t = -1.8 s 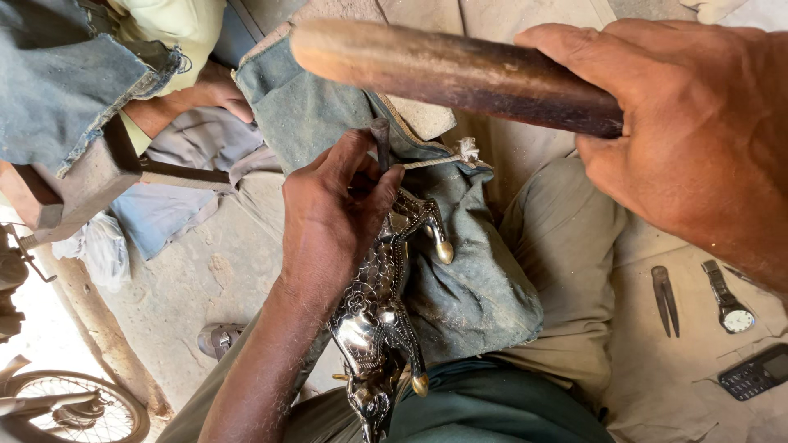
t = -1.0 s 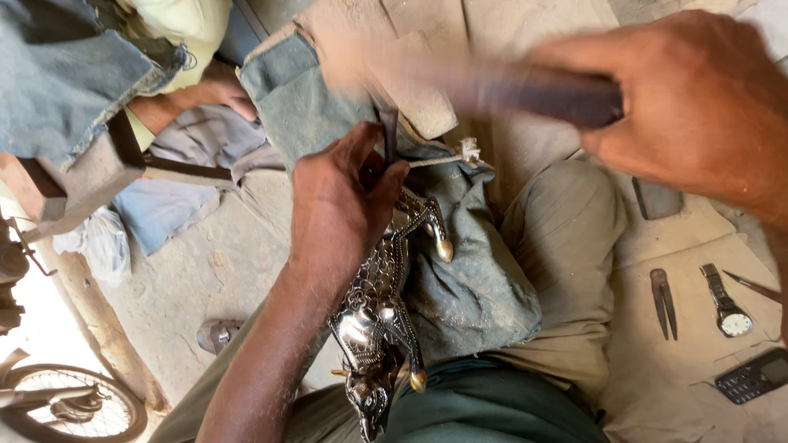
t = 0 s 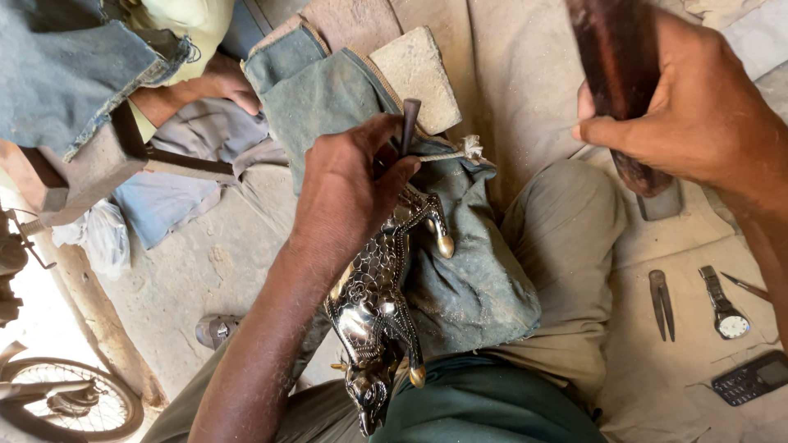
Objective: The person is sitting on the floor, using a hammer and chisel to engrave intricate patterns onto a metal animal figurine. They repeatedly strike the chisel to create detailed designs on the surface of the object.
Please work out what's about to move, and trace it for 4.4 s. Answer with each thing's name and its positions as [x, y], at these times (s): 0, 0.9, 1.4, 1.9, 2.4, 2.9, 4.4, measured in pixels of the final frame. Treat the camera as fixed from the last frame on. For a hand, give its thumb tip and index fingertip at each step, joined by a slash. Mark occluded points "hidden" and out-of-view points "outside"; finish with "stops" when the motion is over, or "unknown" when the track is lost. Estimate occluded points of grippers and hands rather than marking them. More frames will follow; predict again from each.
wooden mallet stick: [616, 68] [532, 95] [643, 86] [551, 96] [637, 106] [546, 150] [593, 228]
small metal chisel: [408, 129] [418, 133] [430, 154] [430, 156] [438, 166] [446, 165] [456, 213]
left hand: [414, 167]/[408, 130] [417, 171]/[416, 144] [427, 183]/[426, 145] [427, 186]/[430, 142] [433, 189]/[435, 148] [434, 186]/[447, 150] [434, 213]/[443, 201]
right hand: [585, 121]/[589, 64] [588, 154]/[573, 113] [583, 154]/[611, 110] [589, 186]/[596, 162] [572, 194]/[586, 175] [564, 227]/[572, 209] [556, 287]/[570, 271]

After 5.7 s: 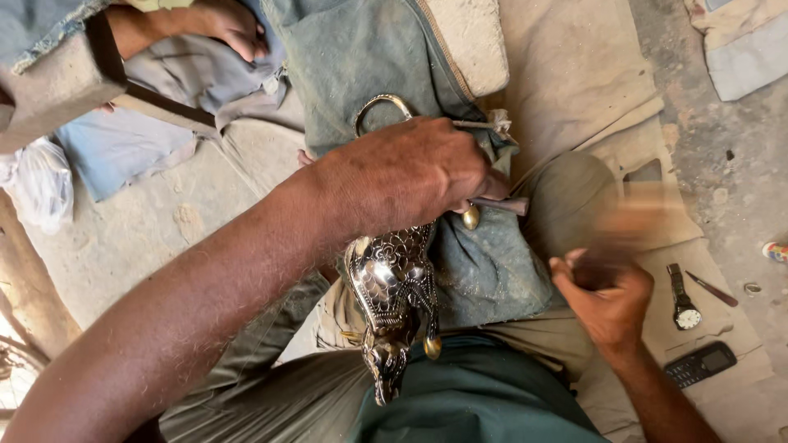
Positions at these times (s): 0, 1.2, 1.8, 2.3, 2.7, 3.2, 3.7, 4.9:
wooden mallet stick: [622, 234] [559, 230] [676, 247] [622, 88] [663, 94] [622, 76] [624, 136] [640, 151]
small metal chisel: [495, 203] [495, 214] [502, 153] [413, 142] [427, 151] [365, 152] [404, 100] [436, 143]
left hand: [467, 176]/[469, 201] [469, 187]/[447, 204] [468, 163]/[485, 152] [427, 173]/[402, 158] [430, 178]/[414, 156] [410, 165]/[396, 154] [414, 136]/[402, 124] [434, 167]/[441, 127]
right hand: [558, 262]/[569, 260] [531, 215]/[552, 205] [561, 193]/[592, 189] [618, 173]/[645, 105] [653, 179]/[654, 120] [634, 145]/[670, 78] [578, 208]/[592, 143] [583, 234]/[596, 165]

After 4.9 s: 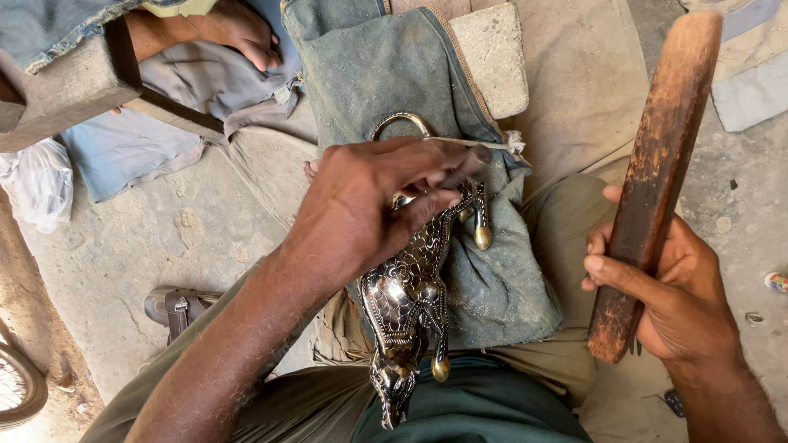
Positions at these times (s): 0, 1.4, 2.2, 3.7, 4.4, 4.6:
wooden mallet stick: [655, 185] [632, 271] [603, 272] [671, 225] [655, 225] [677, 219]
small metal chisel: [458, 170] [512, 213] [506, 215] [492, 201] [483, 199] [479, 196]
left hand: [454, 193]/[464, 155] [490, 184]/[536, 184] [473, 190]/[519, 190] [473, 210]/[506, 184] [471, 217]/[501, 178] [457, 219]/[489, 175]
right hand: [596, 264]/[609, 195] [540, 341]/[556, 304] [548, 335]/[571, 296] [568, 312]/[580, 284] [565, 320]/[570, 284] [576, 309]/[585, 286]

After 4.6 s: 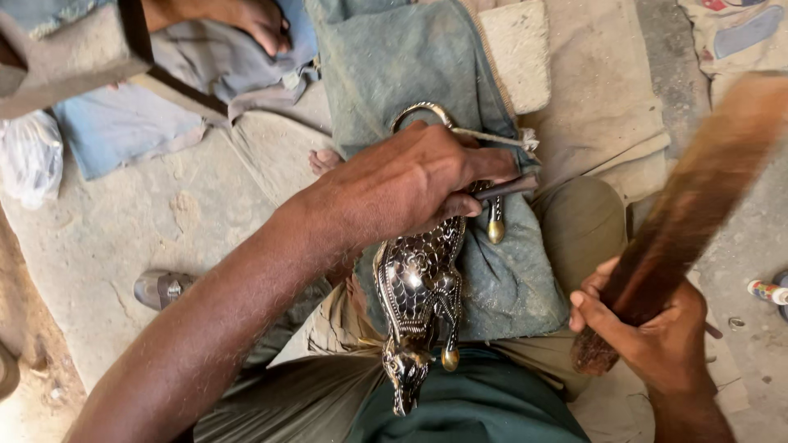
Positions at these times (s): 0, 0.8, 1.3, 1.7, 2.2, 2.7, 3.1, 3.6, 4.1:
wooden mallet stick: [683, 221] [603, 158] [626, 162] [580, 197] [578, 189] [609, 157] [647, 137] [652, 129] [660, 123]
small metal chisel: [500, 190] [487, 183] [479, 189] [475, 191] [474, 185] [458, 180] [456, 175] [450, 176] [441, 179]
left hand: [477, 211]/[510, 169] [474, 210]/[497, 164] [472, 211]/[486, 172] [463, 211]/[481, 168] [458, 206]/[475, 168] [447, 215]/[464, 165] [452, 207]/[461, 153] [443, 210]/[450, 156] [436, 213]/[443, 163]
right hand: [581, 305]/[591, 284] [587, 248]/[602, 223] [593, 236]/[610, 218] [586, 257]/[601, 221] [598, 252]/[612, 207] [596, 247]/[610, 192] [600, 229]/[622, 169] [594, 225]/[610, 188] [600, 212]/[616, 184]

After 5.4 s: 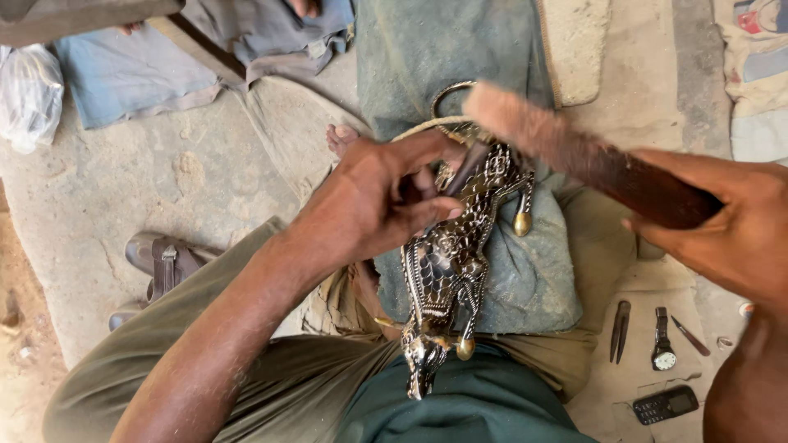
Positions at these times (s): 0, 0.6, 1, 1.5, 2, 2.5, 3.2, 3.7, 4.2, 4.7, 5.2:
wooden mallet stick: [597, 160] [672, 136] [618, 204] [611, 208] [716, 249] [766, 274] [697, 214] [701, 199] [685, 199] [695, 192] [681, 207]
small metal chisel: [463, 172] [389, 269] [407, 271] [437, 273] [541, 169] [546, 184] [453, 113] [491, 178] [508, 176] [470, 183] [532, 201]
left hand: [451, 208]/[453, 167] [452, 291]/[431, 246] [377, 144]/[351, 115] [434, 254]/[441, 180] [510, 196]/[550, 153] [525, 177]/[571, 169] [471, 160]/[461, 110] [487, 216]/[491, 165] [503, 211]/[494, 189] [477, 223]/[468, 193] [518, 224]/[542, 184]
right hand: [630, 210]/[640, 160] [620, 198]/[641, 177] [581, 217]/[592, 210] [585, 219]/[592, 207] [602, 271]/[628, 261] [636, 261]/[662, 257] [603, 263]/[635, 235] [595, 261]/[625, 228] [590, 263]/[616, 233] [601, 237]/[634, 206] [587, 272]/[613, 240]

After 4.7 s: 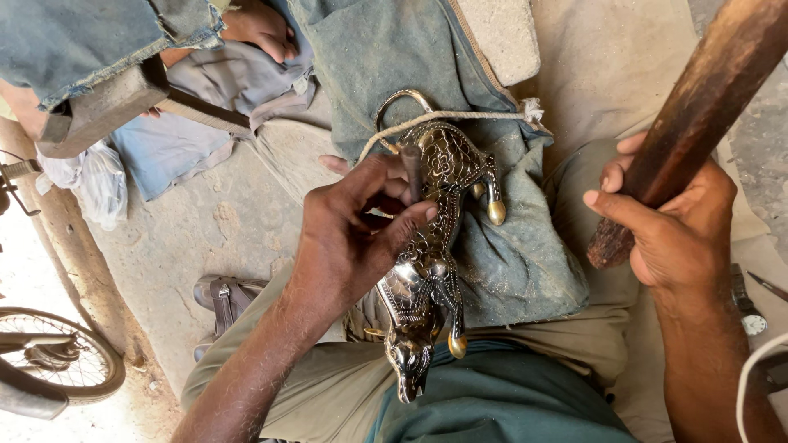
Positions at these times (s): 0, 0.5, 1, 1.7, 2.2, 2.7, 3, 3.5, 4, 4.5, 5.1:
wooden mallet stick: [689, 123] [689, 142] [634, 173] [619, 192] [586, 209] [616, 196] [668, 182] [609, 179] [571, 188] [576, 170] [559, 180]
small metal chisel: [414, 176] [486, 179] [503, 186] [507, 191] [502, 195] [501, 204] [500, 204] [491, 196] [480, 190] [474, 189] [470, 189]
left hand: [430, 214]/[415, 186] [478, 205]/[492, 160] [487, 207]/[513, 166] [479, 193]/[520, 175] [486, 216]/[520, 172] [477, 222]/[507, 187] [477, 225]/[508, 189] [470, 227]/[490, 193] [465, 225]/[485, 177] [461, 227]/[474, 179] [464, 224]/[472, 193]
right hand: [595, 197]/[621, 156] [597, 237]/[617, 197] [596, 253]/[608, 219] [583, 276]/[581, 240] [590, 280]/[591, 248] [592, 265]/[600, 233] [596, 271]/[598, 235] [596, 270]/[590, 237] [596, 255]/[593, 222] [607, 258]/[594, 223] [593, 260]/[578, 223]

